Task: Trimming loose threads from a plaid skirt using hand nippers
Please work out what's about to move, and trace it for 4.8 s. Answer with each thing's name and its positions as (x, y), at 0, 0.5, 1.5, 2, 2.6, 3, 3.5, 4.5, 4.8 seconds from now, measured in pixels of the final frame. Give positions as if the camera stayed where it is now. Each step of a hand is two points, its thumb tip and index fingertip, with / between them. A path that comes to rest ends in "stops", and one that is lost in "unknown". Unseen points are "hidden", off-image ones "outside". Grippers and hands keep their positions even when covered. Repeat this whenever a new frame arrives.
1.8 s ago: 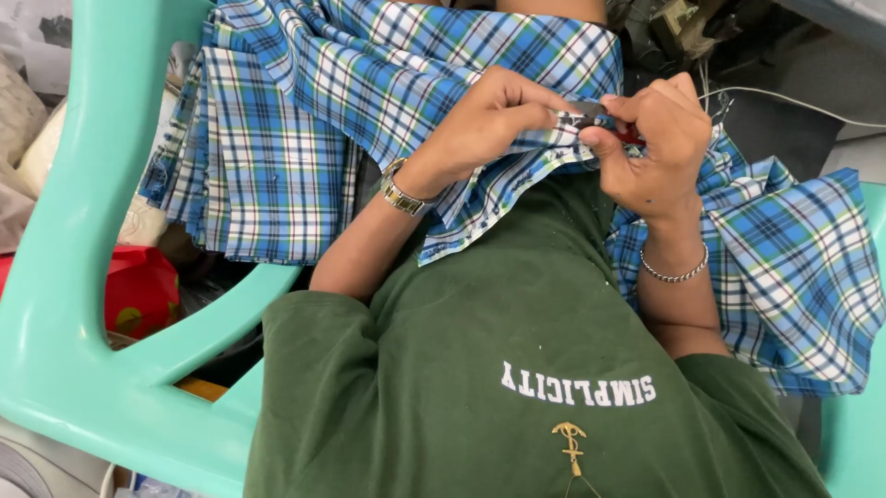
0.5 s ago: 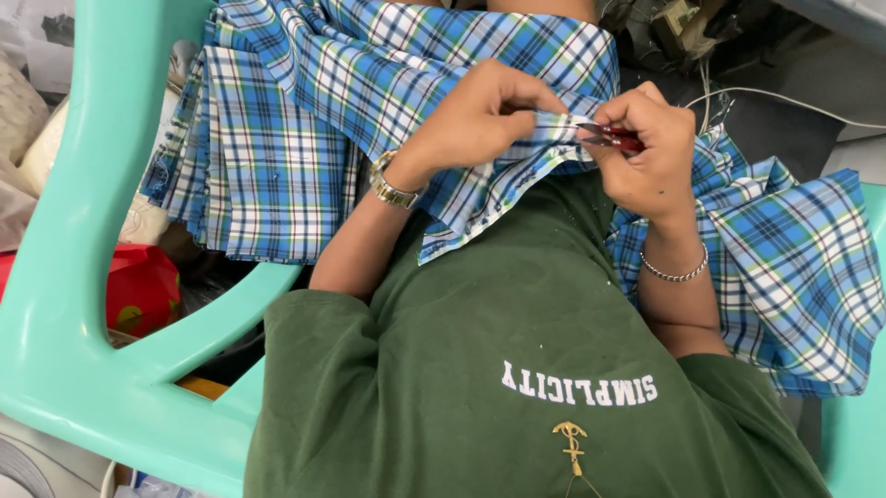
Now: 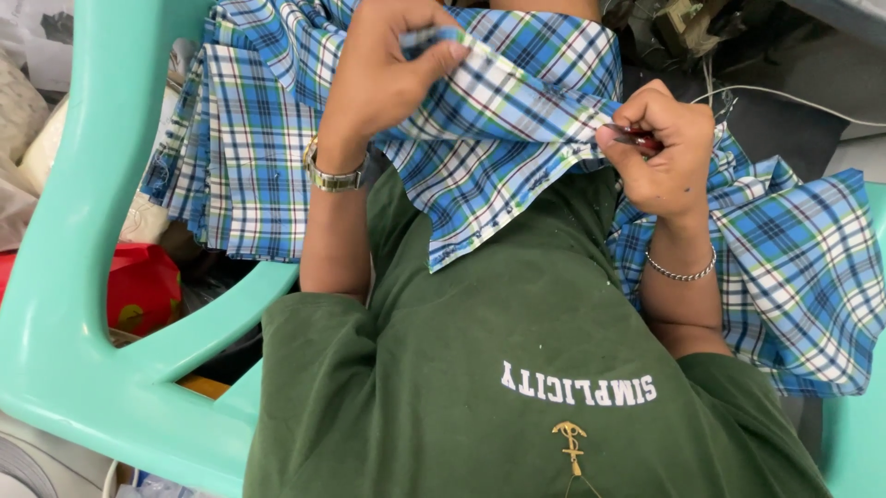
red-handled thread nippers: (634, 138) (631, 137) (638, 98) (593, 93) (609, 104) (614, 100) (607, 105) (650, 111) (703, 71)
blue plaid skirt: (515, 136) (520, 137) (516, 138) (509, 129) (515, 140) (516, 138) (517, 139) (519, 157) (519, 155)
left hand: (470, 39)/(458, 60) (534, 52)/outside (558, 101)/(530, 135) (545, 69)/(485, 108) (561, 95)/(499, 121) (560, 82)/(495, 111) (559, 83)/(497, 117) (574, 118)/(564, 125) (567, 111)/(565, 120)
right hand: (601, 125)/(627, 149) (597, 129)/(614, 150) (630, 125)/(628, 102) (570, 120)/(589, 86) (592, 125)/(600, 103) (591, 123)/(603, 97) (586, 125)/(595, 104) (613, 89)/(616, 103) (684, 55)/(689, 39)

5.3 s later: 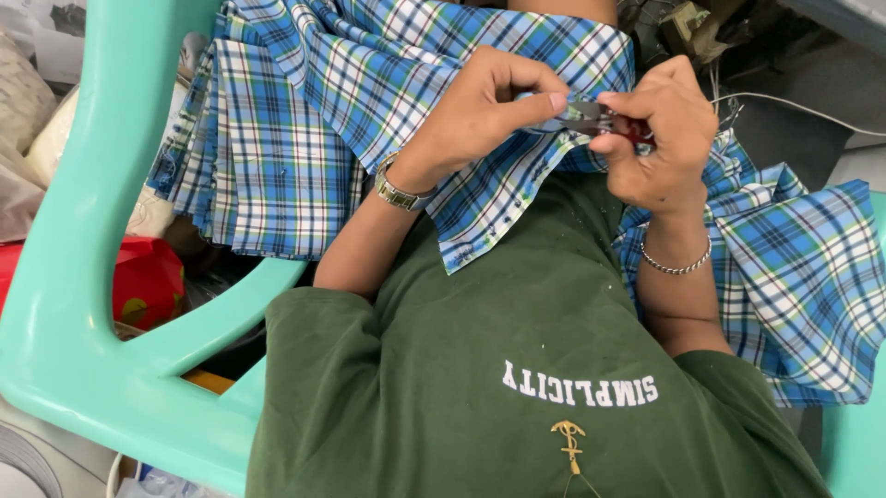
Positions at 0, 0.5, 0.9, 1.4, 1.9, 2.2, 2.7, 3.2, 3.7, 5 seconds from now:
red-handled thread nippers: (613, 122) (609, 117) (614, 117) (608, 117) (604, 120) (616, 119) (640, 129) (637, 112) (622, 115) (617, 116)
left hand: (571, 100)/(569, 131) (553, 114)/(575, 133) (564, 103)/(574, 118) (561, 107)/(578, 127) (561, 125)/(581, 128) (562, 121)/(584, 127) (572, 117)/(549, 132) (572, 107)/(580, 126) (570, 109)/(590, 124) (571, 109)/(574, 138)
right hand: (596, 150)/(605, 106) (591, 140)/(610, 104) (598, 140)/(612, 101) (590, 137)/(607, 105) (585, 141)/(607, 108) (599, 143)/(608, 101) (611, 114)/(622, 134) (623, 137)/(625, 99) (605, 139)/(623, 100) (603, 130)/(623, 111)

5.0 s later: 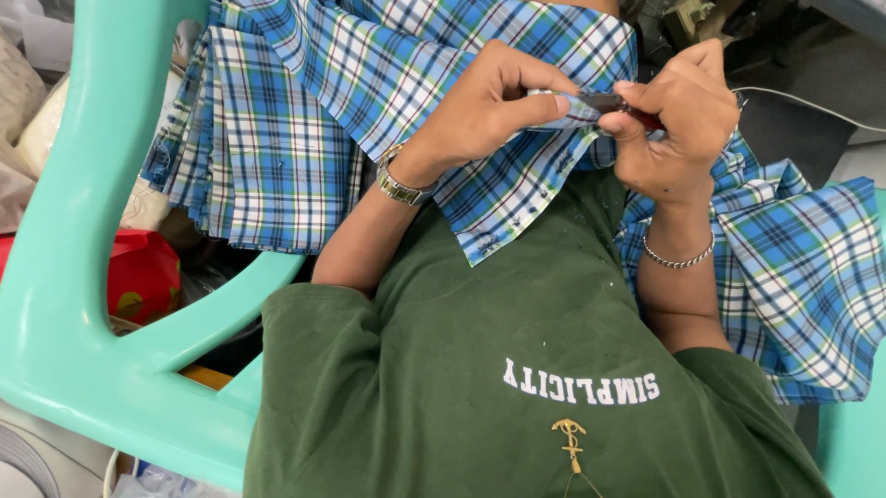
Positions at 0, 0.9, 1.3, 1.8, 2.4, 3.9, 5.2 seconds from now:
red-handled thread nippers: (623, 109) (625, 111) (638, 127) (673, 112) (690, 85) (621, 115) (633, 93)
left hand: (577, 101)/(579, 131) (570, 99)/(565, 134) (570, 106)/(578, 118) (551, 76)/(545, 97) (554, 56)/(522, 90) (582, 104)/(576, 114) (550, 42)/(546, 83)
right hand: (608, 124)/(629, 104) (605, 125)/(621, 102) (603, 117)/(615, 127) (643, 105)/(650, 125) (679, 106)/(681, 59) (580, 100)/(597, 108) (608, 118)/(633, 78)

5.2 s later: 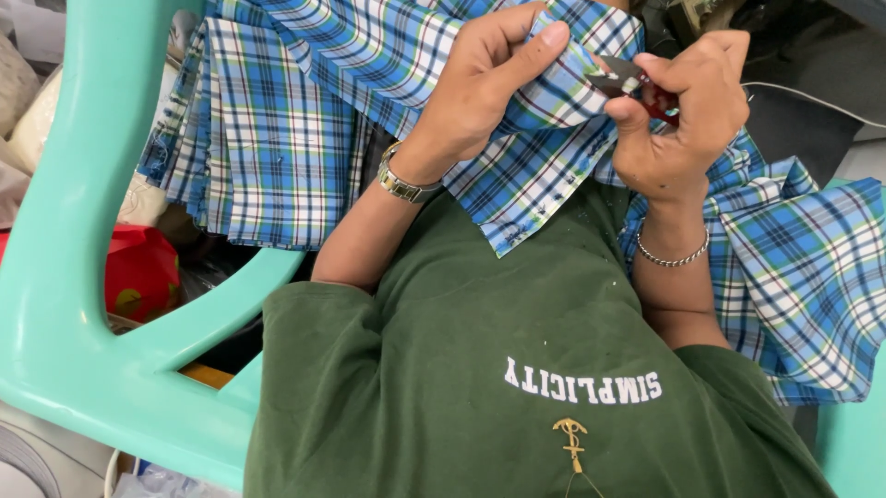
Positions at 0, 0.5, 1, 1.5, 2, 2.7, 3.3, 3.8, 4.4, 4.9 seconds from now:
left hand: (557, 36)/(552, 77) (559, 32)/(527, 74) (559, 30)/(520, 72) (566, 38)/(525, 75) (569, 45)/(542, 85) (570, 41)/(539, 81) (574, 41)/(563, 85) (580, 45)/(528, 87) (576, 44)/(515, 89) (569, 50)/(519, 98)
right hand: (615, 115)/(642, 73) (621, 111)/(645, 74) (624, 103)/(643, 78) (623, 101)/(644, 77) (615, 107)/(638, 71) (616, 104)/(639, 72) (615, 103)/(641, 68) (613, 105)/(637, 71) (628, 96)/(648, 67) (612, 97)/(636, 64)

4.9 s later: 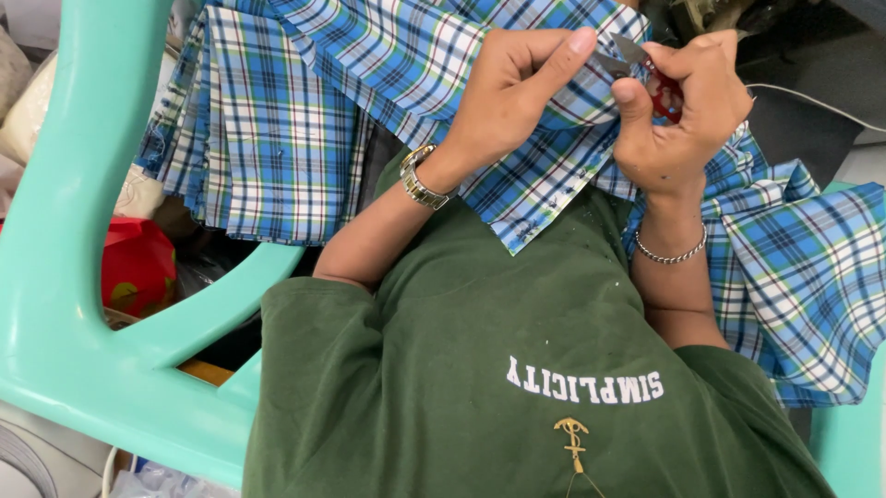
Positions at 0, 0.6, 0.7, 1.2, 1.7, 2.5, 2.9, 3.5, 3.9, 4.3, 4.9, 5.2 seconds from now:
left hand: (582, 47)/(527, 94) (588, 45)/(531, 92) (589, 44)/(527, 90) (586, 42)/(529, 93) (588, 43)/(528, 93) (586, 44)/(526, 93) (583, 43)/(534, 89) (593, 50)/(590, 95) (597, 57)/(614, 54) (595, 53)/(610, 70) (596, 49)/(608, 68) (596, 47)/(601, 78)

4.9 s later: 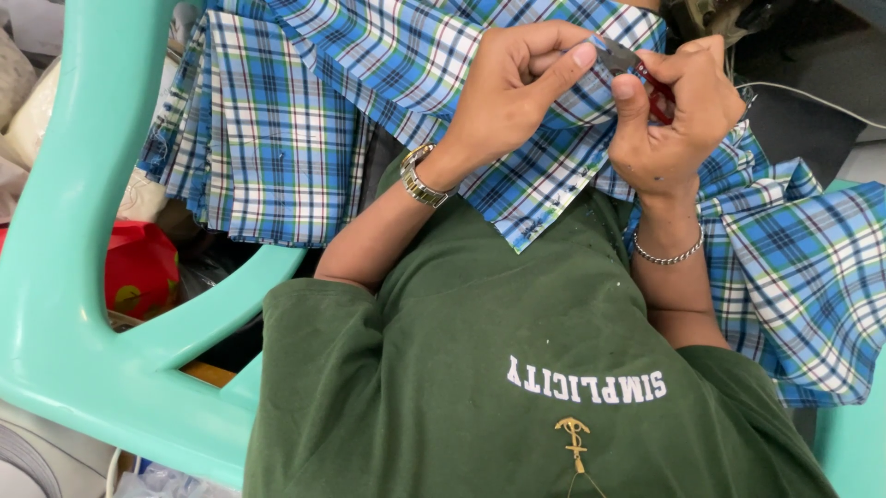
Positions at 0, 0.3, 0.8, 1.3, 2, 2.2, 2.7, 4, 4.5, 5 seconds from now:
red-handled thread nippers: (640, 73) (640, 74) (642, 75) (643, 76) (641, 74) (639, 76) (649, 76) (664, 76) (593, 43) (540, 64)
right hand: (621, 89)/(640, 69) (619, 88)/(641, 69) (620, 93)/(642, 70) (622, 80)/(642, 71) (615, 93)/(639, 64) (621, 85)/(635, 75) (611, 102)/(641, 66) (624, 88)/(668, 40) (563, 64)/(580, 33) (511, 84)/(518, 68)

